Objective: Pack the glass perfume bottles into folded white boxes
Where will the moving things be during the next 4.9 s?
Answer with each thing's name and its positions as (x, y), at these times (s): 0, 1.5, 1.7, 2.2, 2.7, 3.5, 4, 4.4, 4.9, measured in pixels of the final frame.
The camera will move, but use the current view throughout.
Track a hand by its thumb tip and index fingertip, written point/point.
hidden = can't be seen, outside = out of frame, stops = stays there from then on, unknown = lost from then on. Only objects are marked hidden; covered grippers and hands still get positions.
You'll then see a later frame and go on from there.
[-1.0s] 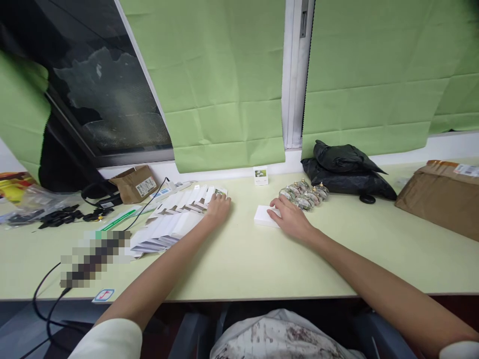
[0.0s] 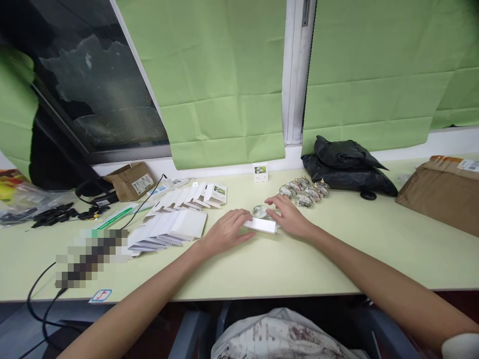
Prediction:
plain white inner box: (261, 225) (256, 212) (252, 211) (241, 206) (240, 206) (215, 211) (209, 214) (203, 218) (198, 216)
left hand: (252, 234)/(255, 221) (250, 218)/(260, 217) (240, 208)/(252, 208) (235, 207)/(245, 208) (233, 207)/(243, 208) (211, 212)/(204, 203) (214, 231)/(217, 225) (221, 227)/(225, 216) (233, 200)/(232, 194)
right hand: (268, 210)/(265, 204) (265, 208)/(256, 205) (261, 211)/(255, 210) (257, 224)/(246, 219) (257, 229)/(244, 227) (262, 219)/(257, 223) (269, 214)/(266, 209) (269, 218)/(269, 208) (269, 220)/(269, 208)

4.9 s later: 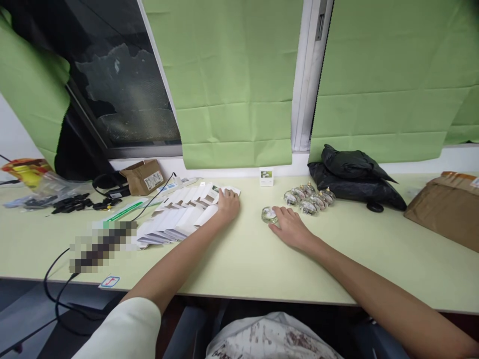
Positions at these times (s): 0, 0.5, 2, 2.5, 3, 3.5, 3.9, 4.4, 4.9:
glass perfume bottle: (268, 214) (268, 215) (268, 214) (270, 214) (270, 219) (267, 224) (267, 224) (258, 217) (264, 227)
small shiny bottle cap: hidden hidden hidden (280, 216) (270, 209) (270, 212) (270, 214) (274, 219) hidden
left hand: (238, 202)/(237, 196) (233, 198)/(231, 190) (216, 223)/(204, 208) (260, 218)/(262, 207) (268, 228)/(268, 208) (273, 229)/(269, 226) (273, 230)/(267, 228) (263, 221)/(260, 218) (273, 233)/(266, 228)
right hand: (272, 223)/(272, 211) (272, 224)/(272, 211) (272, 223)/(272, 212) (285, 218)/(283, 216) (275, 209)/(269, 209) (269, 215)/(267, 213) (276, 206)/(271, 203) (274, 221)/(270, 215) (266, 216)/(268, 219)

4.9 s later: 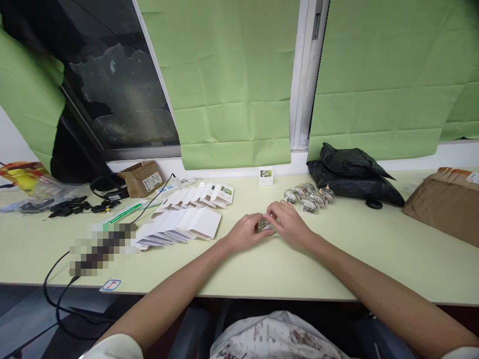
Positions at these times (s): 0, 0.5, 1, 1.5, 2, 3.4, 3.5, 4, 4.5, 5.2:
glass perfume bottle: (265, 225) (265, 226) (267, 226) (267, 226) (259, 219) (280, 201) stops
small shiny bottle cap: hidden hidden hidden (276, 219) (276, 219) (276, 219) (276, 219) (276, 219) (274, 213) (273, 202)
left hand: (274, 232)/(267, 227) (273, 230)/(269, 225) (273, 231)/(268, 226) (274, 231)/(263, 229) (266, 223)/(256, 223) (281, 205)/(278, 196) (281, 205)/(278, 196) (277, 203)/(273, 195) (277, 218)/(274, 214) (274, 210)/(272, 199)
right hand: (266, 215)/(269, 218) (269, 214)/(268, 219) (270, 216)/(267, 220) (281, 202)/(278, 205) (283, 216)/(282, 219) (289, 216)/(288, 214) (289, 216)/(288, 214) (285, 215)/(285, 214) (285, 214)/(283, 214) (289, 211)/(287, 212)

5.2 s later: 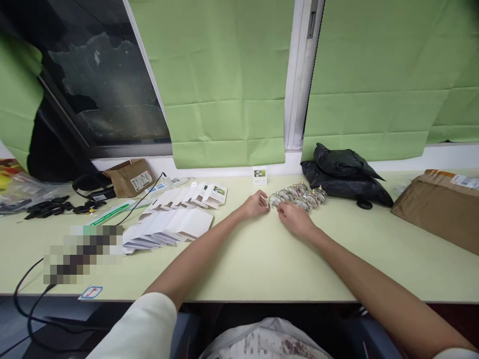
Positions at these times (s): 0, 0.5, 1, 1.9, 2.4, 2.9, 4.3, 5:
white carton with green flower print: (260, 177) (260, 174) (254, 183) (259, 212) (258, 214) (258, 216) (250, 211) (254, 217)
left hand: (267, 211)/(265, 199) (261, 177)/(252, 165) (255, 182)/(248, 177) (267, 227)/(264, 212) (268, 226)/(259, 206) (265, 225)/(261, 204) (258, 220)/(249, 202) (261, 231)/(258, 205)
right hand: (282, 212)/(280, 213) (281, 213)/(279, 216) (277, 213)/(277, 217) (267, 207)/(267, 201) (268, 207)/(265, 209) (268, 205)/(263, 201) (267, 210)/(264, 212) (266, 210)/(267, 208)

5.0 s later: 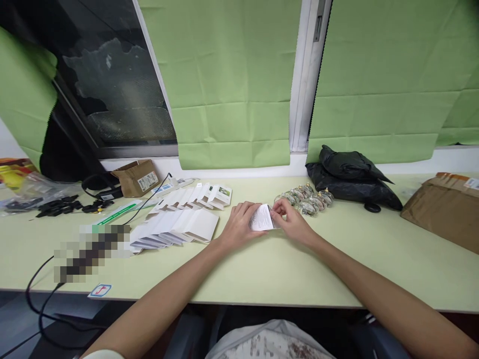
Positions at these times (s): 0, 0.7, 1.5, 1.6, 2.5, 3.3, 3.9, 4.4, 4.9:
white carton with green flower print: (261, 218) (260, 223) (233, 255) (228, 251) (257, 200) (250, 197) (250, 198) (255, 202) (260, 211)
plain white inner box: hidden (276, 224) (266, 236) (266, 236) (266, 240) stops
left hand: (267, 233)/(264, 206) (262, 237)/(260, 206) (235, 268)/(230, 249) (230, 265)/(226, 243) (263, 212)/(263, 201) (254, 203)/(252, 191) (249, 200)/(250, 192) (253, 204)/(254, 198) (255, 205)/(256, 201)
right hand: (273, 212)/(274, 210) (275, 218)/(273, 209) (278, 223)/(275, 220) (278, 222)/(275, 220) (276, 199)/(272, 208) (279, 204)/(272, 201) (274, 206)/(265, 208) (275, 203)/(275, 206) (270, 209)/(271, 213)

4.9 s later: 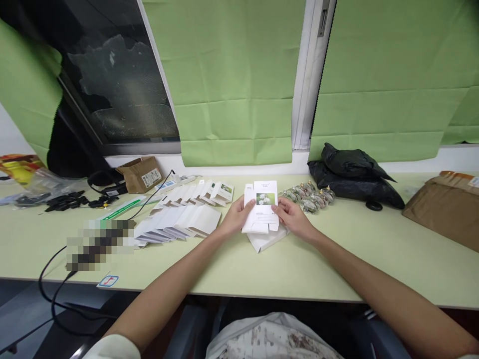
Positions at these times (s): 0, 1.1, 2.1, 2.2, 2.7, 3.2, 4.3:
white carton with green flower print: (261, 207) (264, 211) (239, 189) (236, 189) (233, 190) (228, 188) (226, 192)
plain white inner box: (266, 238) (266, 238) (266, 238) (266, 238) (266, 238) (266, 238) (273, 231)
left hand: (256, 201)/(258, 198) (255, 199)/(258, 201) (238, 186)/(235, 175) (234, 188)/(232, 176) (241, 202)/(241, 200) (233, 200)/(234, 198) (272, 247)/(264, 227)
right hand: (272, 205)/(273, 210) (277, 200)/(277, 211) (283, 195)/(282, 194) (282, 196)/(281, 195) (279, 199)/(277, 197) (277, 201)/(274, 200) (279, 210)/(273, 211)

